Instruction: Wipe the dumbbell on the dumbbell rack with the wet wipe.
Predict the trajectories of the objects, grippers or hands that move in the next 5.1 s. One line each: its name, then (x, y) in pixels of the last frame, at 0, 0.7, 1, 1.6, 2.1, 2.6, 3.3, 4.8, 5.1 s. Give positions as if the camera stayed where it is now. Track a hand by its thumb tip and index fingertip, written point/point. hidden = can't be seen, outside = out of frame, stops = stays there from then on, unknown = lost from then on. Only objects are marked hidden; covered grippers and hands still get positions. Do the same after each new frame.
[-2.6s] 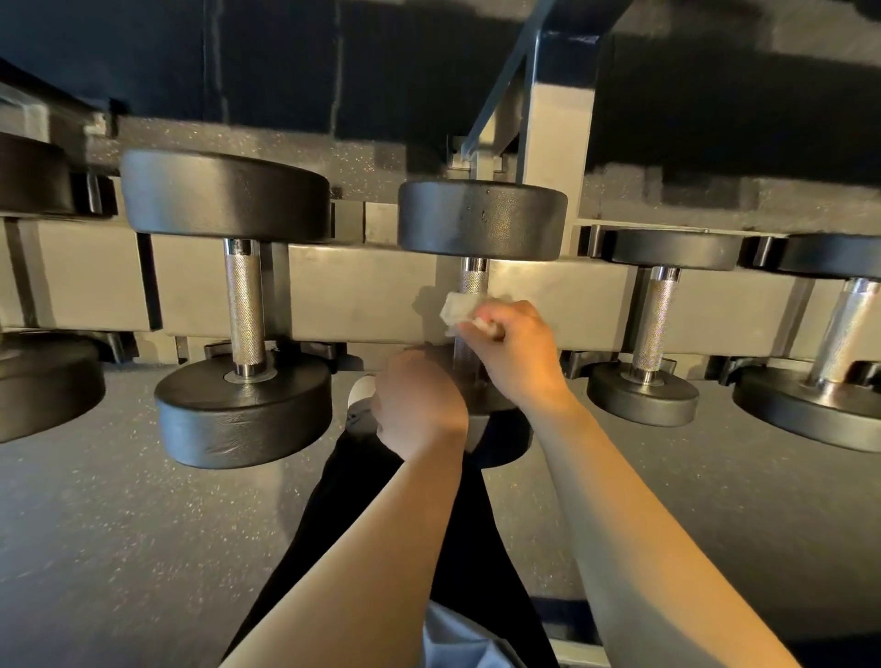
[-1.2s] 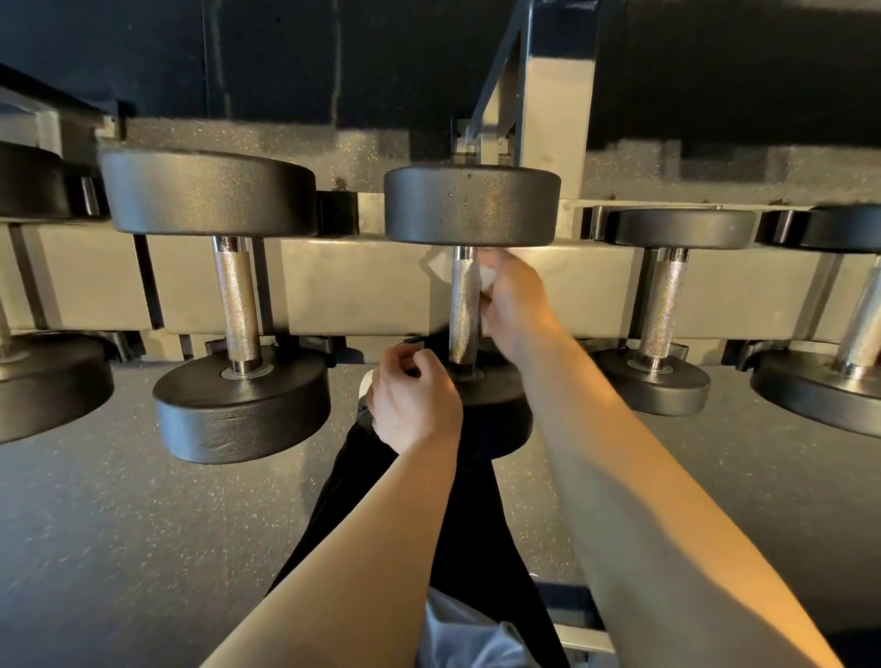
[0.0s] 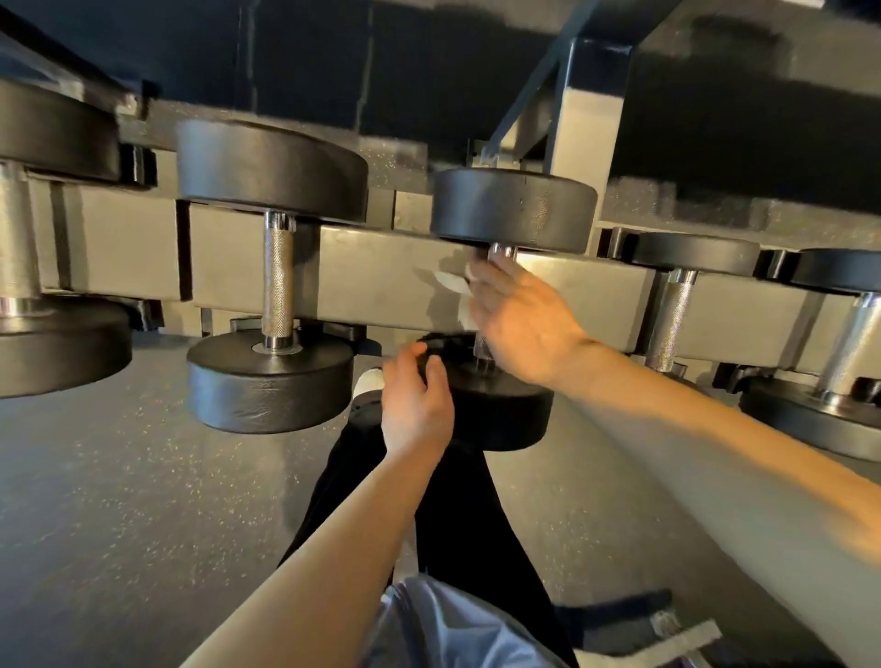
white wet wipe: (461, 292) (495, 273) (497, 278) (524, 320) (482, 305) (424, 287) (79, 363) (304, 238) (285, 231)
left hand: (429, 352)/(421, 340) (428, 364)/(412, 343) (425, 365)/(409, 345) (424, 365)/(413, 341) (423, 365)/(411, 339) (415, 352)/(416, 349) (53, 314)/(67, 341) (274, 353)/(217, 340) (267, 358)/(217, 341)
right hand: (500, 339)/(495, 322) (523, 292)/(472, 258) (546, 313)/(501, 276) (517, 339)/(502, 321) (511, 325)/(482, 312) (440, 294)/(413, 275) (82, 325)/(114, 327) (310, 235)/(289, 240) (292, 227)/(267, 245)

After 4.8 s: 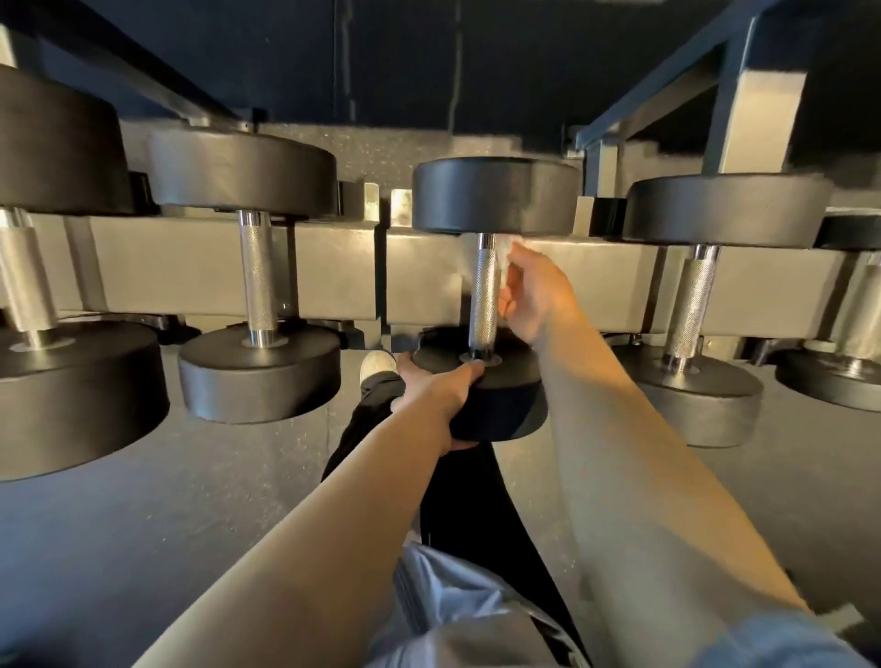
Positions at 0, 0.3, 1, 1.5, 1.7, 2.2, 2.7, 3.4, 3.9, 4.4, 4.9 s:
white wet wipe: (507, 255) (495, 251) (471, 260) (475, 243) (467, 249) (503, 316) (509, 308) (487, 357) (475, 349) (487, 344) (495, 284)
left hand: (486, 365)/(413, 354) (478, 370)/(413, 356) (473, 369)/(414, 355) (475, 358)/(408, 356) (475, 357)/(406, 353) (465, 367)/(412, 356) (463, 366)/(410, 356) (431, 358)/(407, 355) stops
right hand: (509, 251)/(494, 258) (502, 246)/(476, 265) (502, 241)/(479, 252) (478, 236)/(502, 242) (476, 233)/(498, 248) (506, 327)/(510, 330) (523, 332)/(509, 341) (530, 375)/(515, 398) (506, 371)/(483, 389) (491, 355)/(488, 356) (505, 291)/(504, 258)

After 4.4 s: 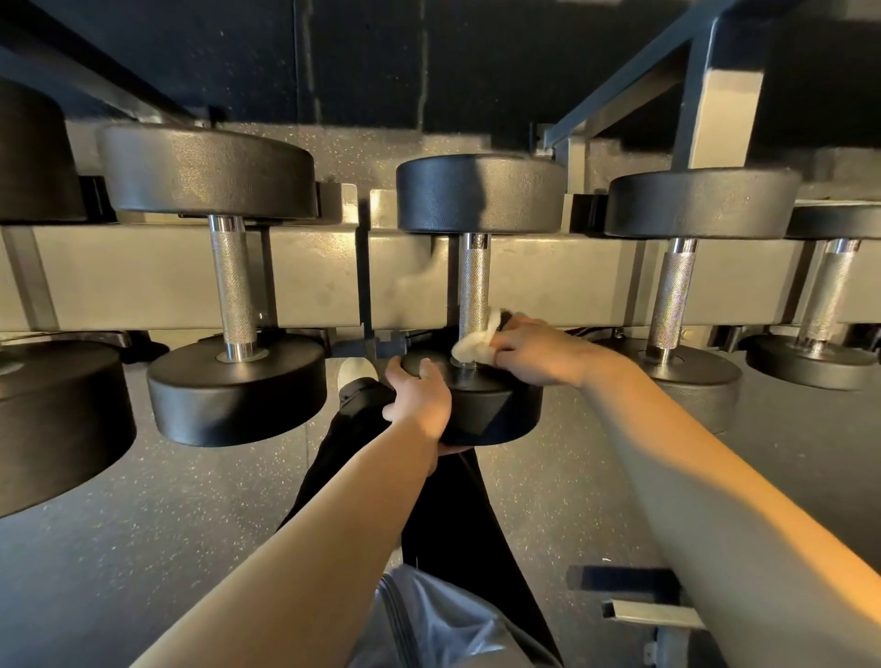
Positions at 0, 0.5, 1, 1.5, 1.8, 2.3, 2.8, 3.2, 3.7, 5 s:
white wet wipe: (478, 343) (485, 282) (482, 272) (485, 309) (481, 246) (480, 311) (469, 339) (443, 339) (442, 330) (507, 362)
left hand: (418, 361)/(394, 359) (420, 361)/(393, 360) (419, 361)/(390, 361) (420, 362)/(394, 360) (421, 361)/(393, 360) (419, 359)/(392, 359) (439, 313)/(428, 325) (391, 300)/(403, 301) (399, 331)/(385, 319) (505, 293)/(485, 305)
right hand: (483, 355)/(479, 355) (496, 289)/(493, 255) (490, 290)/(494, 259) (477, 343)/(494, 329) (475, 246)/(482, 260) (473, 345)/(490, 331) (473, 359)/(510, 369) (473, 374)/(518, 374) (512, 308)/(515, 299) (503, 324)/(474, 326)

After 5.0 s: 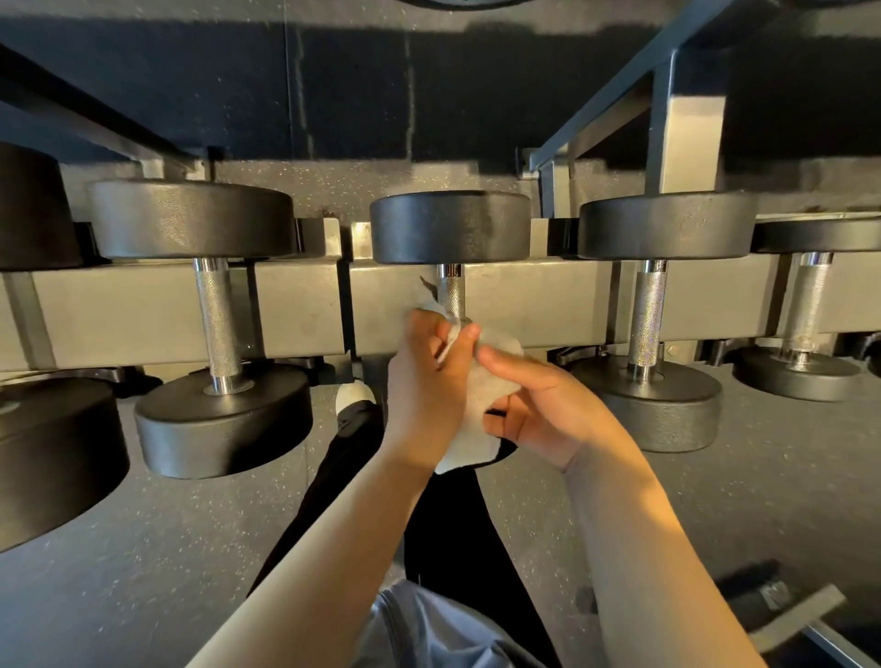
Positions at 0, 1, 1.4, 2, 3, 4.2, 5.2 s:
white wet wipe: (476, 388) (490, 295) (460, 286) (447, 298) (485, 335) (481, 291) (470, 298)
left hand: (472, 321)/(453, 333) (393, 373)/(406, 362) (390, 374)/(405, 363) (395, 372)/(411, 365) (394, 369)/(418, 374) stops
right hand: (467, 352)/(444, 353) (472, 300)/(478, 301) (434, 288)/(436, 309) (415, 286)/(423, 305) (484, 369)/(484, 357) (480, 291)/(470, 288) (467, 314)/(448, 298)

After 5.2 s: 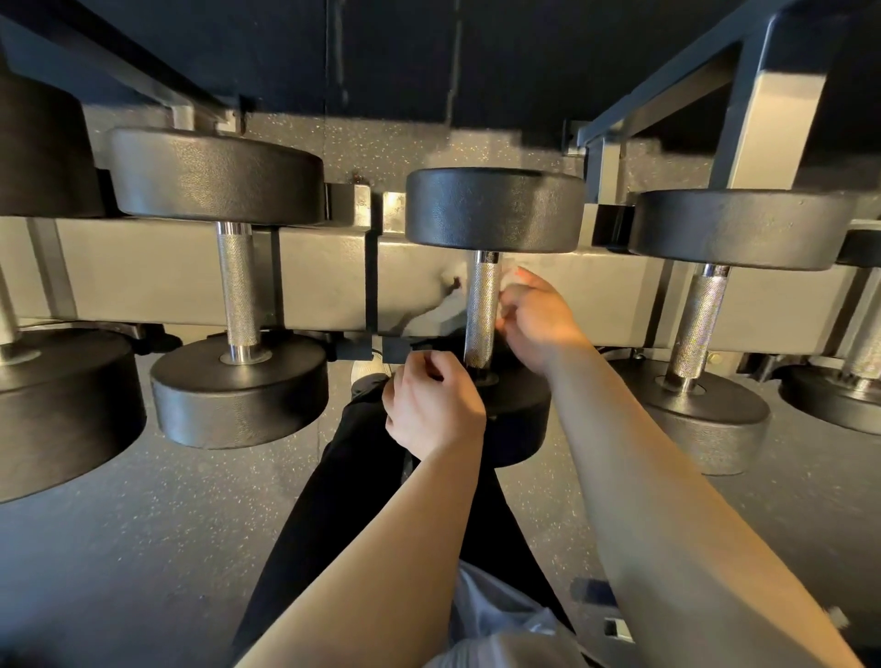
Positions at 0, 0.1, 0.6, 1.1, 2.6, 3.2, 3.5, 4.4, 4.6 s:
white wet wipe: (505, 287) (504, 293) (493, 283) (482, 282) (267, 447) outside outside (83, 385) (221, 326)
left hand: (424, 357)/(443, 366) (424, 357)/(445, 367) (418, 354)/(435, 356) (413, 358)/(418, 345) (297, 443)/(263, 373) outside outside outside (26, 381)/(53, 365)
right hand: (499, 302)/(482, 284) (497, 316)/(475, 291) (505, 301)/(485, 269) (496, 311)/(480, 260) (283, 424)/(259, 430) outside outside (101, 320)/(71, 370) (200, 301)/(179, 307)

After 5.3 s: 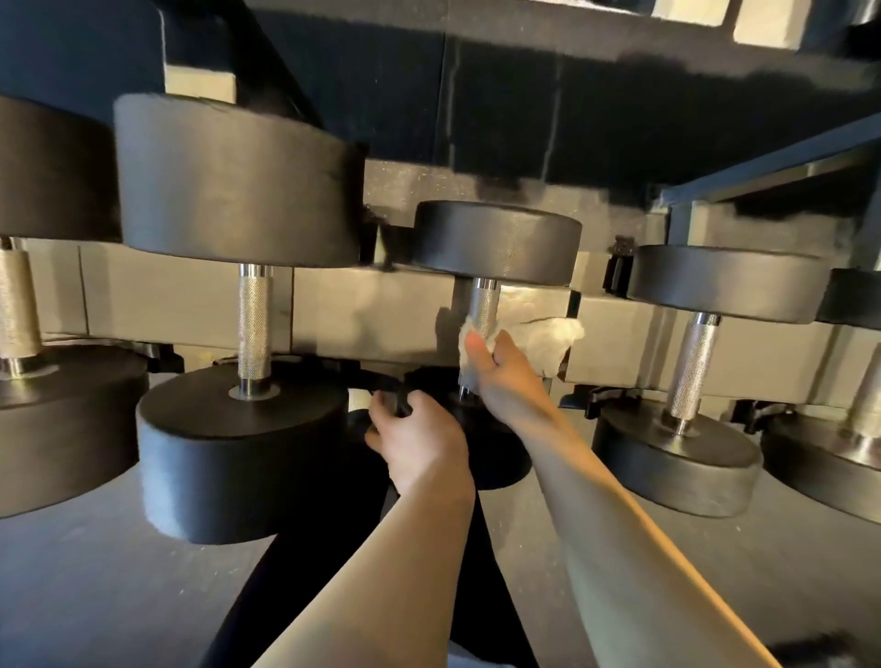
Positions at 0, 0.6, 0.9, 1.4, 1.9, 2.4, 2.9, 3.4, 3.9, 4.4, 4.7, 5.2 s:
white wet wipe: (526, 344) (488, 367) (470, 296) (498, 383) (473, 367) (480, 395) (445, 393) (495, 396) (475, 384) (491, 297) (485, 321) (479, 380)
left hand: (406, 400)/(375, 390) (402, 397)/(383, 393) (403, 397)/(389, 393) (403, 398)/(394, 394) (401, 395)/(393, 393) (404, 397)/(397, 393) (403, 396)/(394, 394) (401, 397)/(394, 392) (400, 399)/(401, 393) (404, 397)/(397, 391) stops
right hand: (470, 326)/(473, 330) (488, 377)/(493, 379) (472, 287)/(486, 288) (517, 409)/(494, 387) (459, 373)/(487, 357) (493, 395)/(474, 391) (444, 379)/(453, 386) (509, 397)/(486, 399) (488, 385)/(477, 384) (498, 293)/(498, 288) (498, 315)/(488, 338) (482, 378)/(482, 375)

